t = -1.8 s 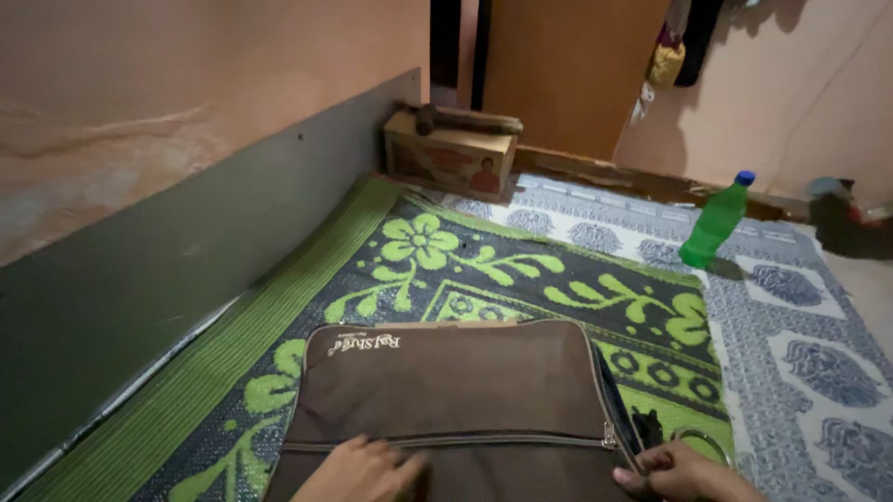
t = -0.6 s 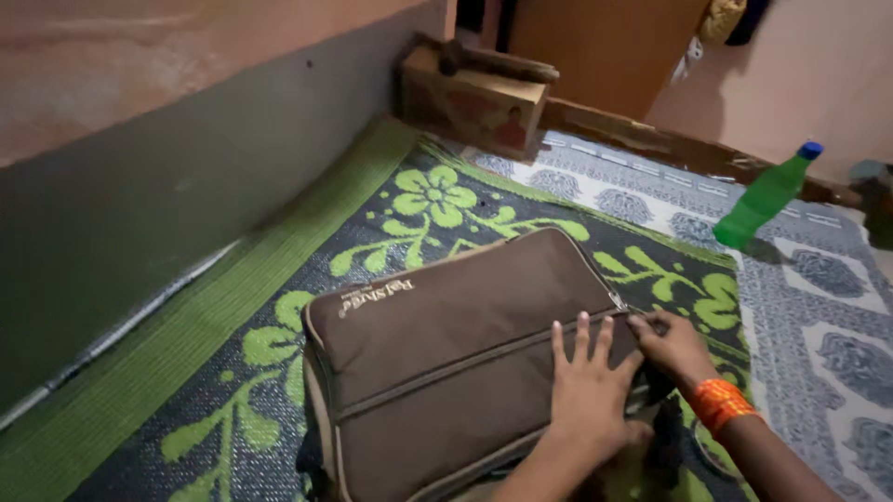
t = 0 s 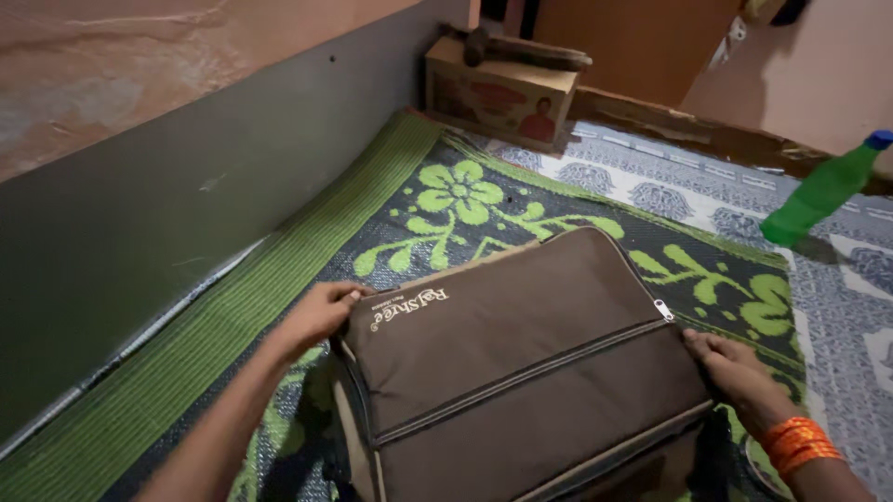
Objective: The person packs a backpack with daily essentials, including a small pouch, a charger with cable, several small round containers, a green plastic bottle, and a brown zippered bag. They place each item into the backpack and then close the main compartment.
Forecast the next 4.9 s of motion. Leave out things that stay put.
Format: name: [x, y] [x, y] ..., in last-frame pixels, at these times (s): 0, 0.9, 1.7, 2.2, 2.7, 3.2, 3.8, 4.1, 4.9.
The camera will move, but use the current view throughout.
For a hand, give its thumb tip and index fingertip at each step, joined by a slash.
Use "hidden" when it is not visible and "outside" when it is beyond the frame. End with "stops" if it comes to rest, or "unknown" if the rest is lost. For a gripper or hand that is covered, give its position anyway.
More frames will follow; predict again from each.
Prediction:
brown zippered bag: [523, 379] [497, 372] [509, 373] [515, 374] [537, 374] [529, 374] [528, 366] [523, 367] [544, 370]
dark sunglasses: hidden hidden hidden hidden [714, 445] [795, 400] [673, 378] [669, 374] [624, 327]
left hand: [359, 293]/[374, 293] [673, 329]/[672, 325] [453, 433]/[460, 419] [548, 384]/[541, 345] [510, 371]/[514, 349] [579, 361]/[559, 335] [563, 352]/[562, 336] [552, 345]/[558, 332] [583, 324]/[583, 311]
right hand: [691, 334]/[680, 344] [688, 350]/[683, 329] [680, 352]/[680, 342] [699, 349]/[705, 345] [706, 464]/[731, 434] [825, 400]/[787, 388] [680, 376]/[667, 375] [677, 374]/[662, 371] [621, 310]/[683, 288]

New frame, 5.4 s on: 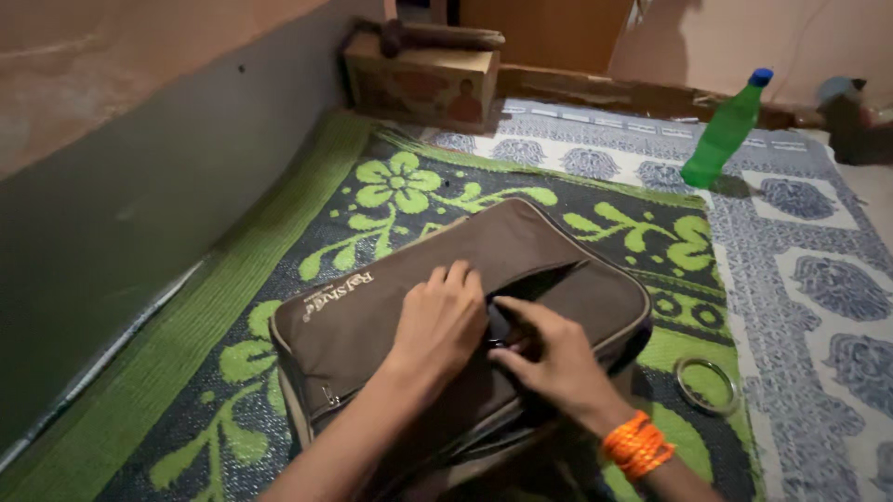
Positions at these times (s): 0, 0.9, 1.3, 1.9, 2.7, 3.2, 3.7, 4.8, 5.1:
brown zippered bag: [458, 342] [454, 339] [458, 345] [452, 350] [459, 353] [458, 352] [455, 342] [445, 298] [445, 298]
metal bangle: [706, 385] [706, 385] [706, 385] [706, 385] [692, 358] [433, 356] hidden hidden hidden
tiny black item: [444, 183] [444, 183] [444, 183] [444, 183] [444, 183] [444, 183] [444, 183] [446, 183] [425, 162]
left hand: [465, 307]/[465, 295] [460, 378]/[433, 357] [481, 369]/[470, 353] [500, 363]/[480, 341] [418, 332]/[412, 326] [404, 307]/[399, 306] [413, 364]/[404, 361] [476, 273]/[466, 250] [465, 278]/[456, 238]
right hand: [493, 357]/[502, 302] [454, 314]/[442, 299] [485, 349]/[492, 351] [502, 301]/[545, 322] [709, 353]/[703, 363] [467, 377]/[450, 346] [475, 306]/[490, 313] [450, 191]/[454, 182] [423, 174]/[426, 160]

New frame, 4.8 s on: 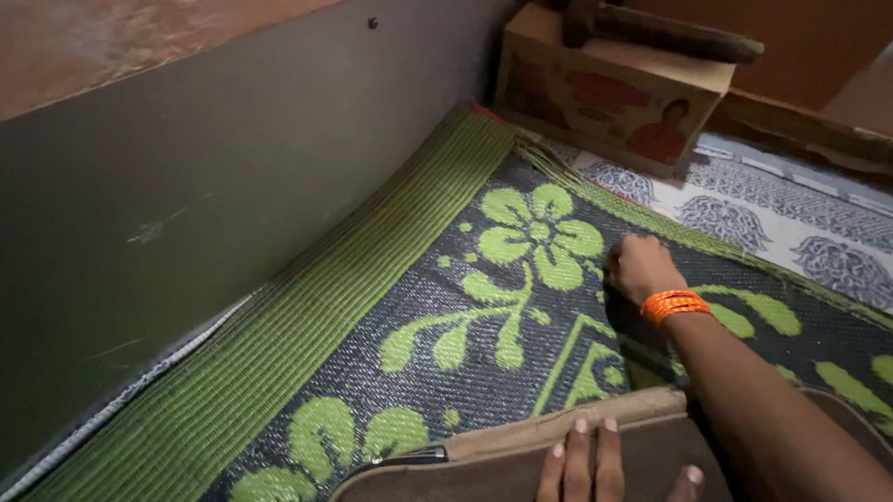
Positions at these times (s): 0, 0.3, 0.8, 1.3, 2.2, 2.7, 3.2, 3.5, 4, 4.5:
brown zippered bag: [586, 467] [586, 467] outside outside outside outside outside outside outside outside
tiny black item: [610, 261] [614, 242] outside hidden hidden hidden hidden hidden hidden hidden
left hand: [689, 489]/[685, 447] outside/[699, 448] outside outside outside outside outside outside outside outside
right hand: [610, 271]/[616, 258] [603, 258]/[612, 234] outside outside outside outside outside outside outside outside

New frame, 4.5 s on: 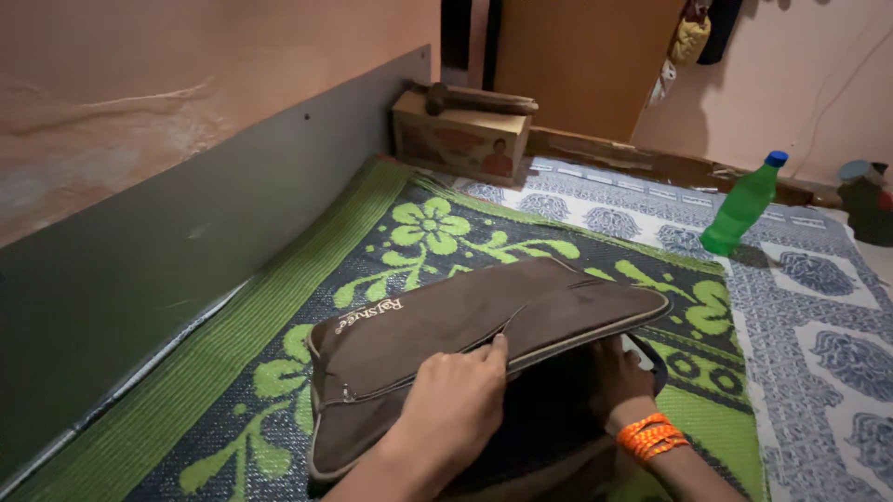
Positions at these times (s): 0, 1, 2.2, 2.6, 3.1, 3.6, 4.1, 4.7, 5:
brown zippered bag: [481, 383] [470, 361] [512, 378] [503, 375] [502, 369] [496, 380] [494, 380] [486, 364] [483, 359]
olive green purse: [612, 333] [765, 312] [672, 387] stops
small clear-capped dark bottle: hidden hidden hidden [707, 324] [418, 377] hidden hidden hidden hidden
left hand: [485, 378]/[499, 337] [440, 227]/[433, 225] [501, 380]/[498, 368] [433, 398]/[420, 363] [387, 327]/[378, 340] [451, 392]/[420, 381] [445, 316]/[443, 312] [410, 243]/[407, 242] [395, 233]/[398, 240]
right hand: [596, 381]/[595, 333] [777, 382]/[815, 365] [619, 348]/[615, 320] [692, 329]/[706, 316] [439, 389]/[431, 347] [504, 438]/[473, 400] [551, 275]/[564, 241] [530, 373]/[544, 349] [443, 372]/[448, 336]

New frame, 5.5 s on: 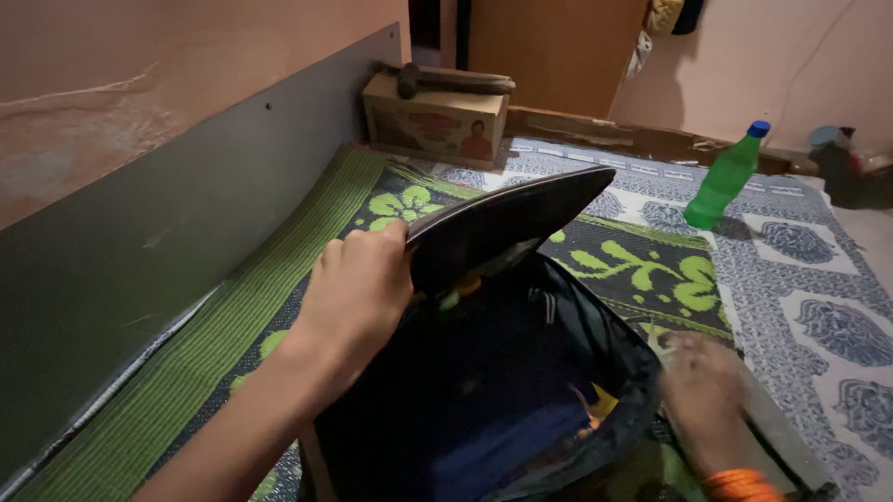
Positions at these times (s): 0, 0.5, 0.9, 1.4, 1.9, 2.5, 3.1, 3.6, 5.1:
brown zippered bag: [474, 356] [470, 365] [473, 367] [472, 366] [404, 359] [404, 359] [404, 359] [404, 359] [438, 370]
green plastic bottle: [726, 177] [726, 177] [726, 177] [726, 177] [726, 177] [724, 183] [803, 312] [816, 407] [732, 401]
olive green purse: [739, 425] [715, 427] [714, 421] [717, 415] hidden hidden [757, 470] stops
left hand: [396, 248]/[393, 254] [419, 264]/[415, 265] [429, 281]/[426, 280] [489, 350]/[450, 326] [608, 294]/[573, 294] [627, 305]/[602, 305] [798, 249]/[773, 245] outside/[856, 330] [560, 439]/[557, 351]
right hand: [677, 346]/[677, 341] [734, 441]/[749, 463] [736, 441]/[727, 439] [722, 366]/[739, 363] [700, 187]/[750, 185] [723, 165]/[729, 170] [793, 251]/[784, 263] [746, 347]/[763, 327] [707, 436]/[762, 394]

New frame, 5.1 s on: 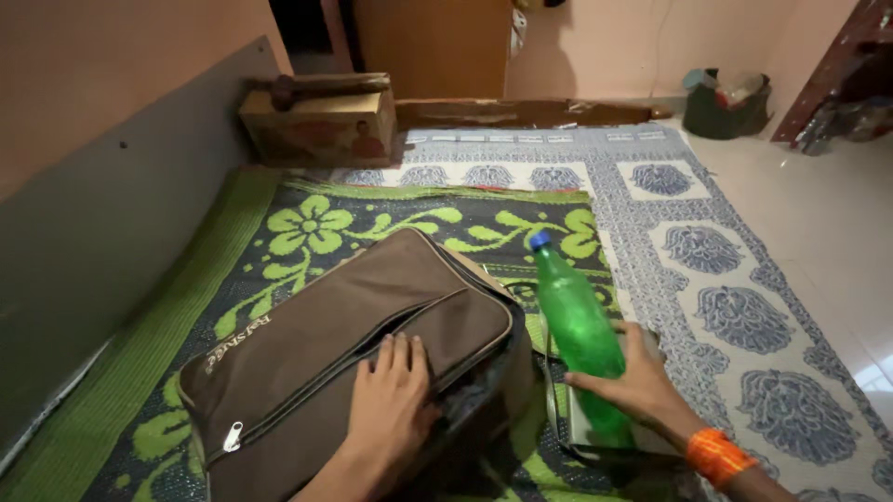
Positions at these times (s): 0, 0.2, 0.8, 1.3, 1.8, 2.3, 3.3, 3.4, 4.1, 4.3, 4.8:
brown zippered bag: [363, 370] [360, 366] [360, 367] [364, 373] [367, 369] [373, 368] [361, 378] [361, 378] [354, 387] [352, 375] [355, 367]
green plastic bottle: [582, 339] [585, 350] [449, 299] [466, 311] [462, 321] [483, 359] hidden hidden [456, 318] stops
olive green purse: [621, 411] [621, 411] [621, 411] [621, 411] [621, 411] [621, 411] [621, 411] [621, 411] [595, 390] [609, 361] [536, 162]
left hand: [434, 409]/[419, 330] [397, 349]/[396, 344] [342, 264]/[335, 278] [347, 316]/[350, 312] [353, 306]/[353, 294] [391, 350]/[392, 338] [443, 448]/[431, 413] [436, 439]/[427, 401] [303, 337]/[295, 339] [274, 299]/[259, 304] [265, 275]/[251, 282]
right hand: [567, 373]/[614, 326] [580, 394]/[618, 339] [463, 334]/[488, 298] [482, 340]/[507, 311] [483, 314]/[482, 302] [503, 308]/[507, 287] [581, 313]/[596, 312] [603, 322]/[639, 317] [628, 374]/[617, 378] [655, 342]/[638, 349] [598, 187]/[566, 172]

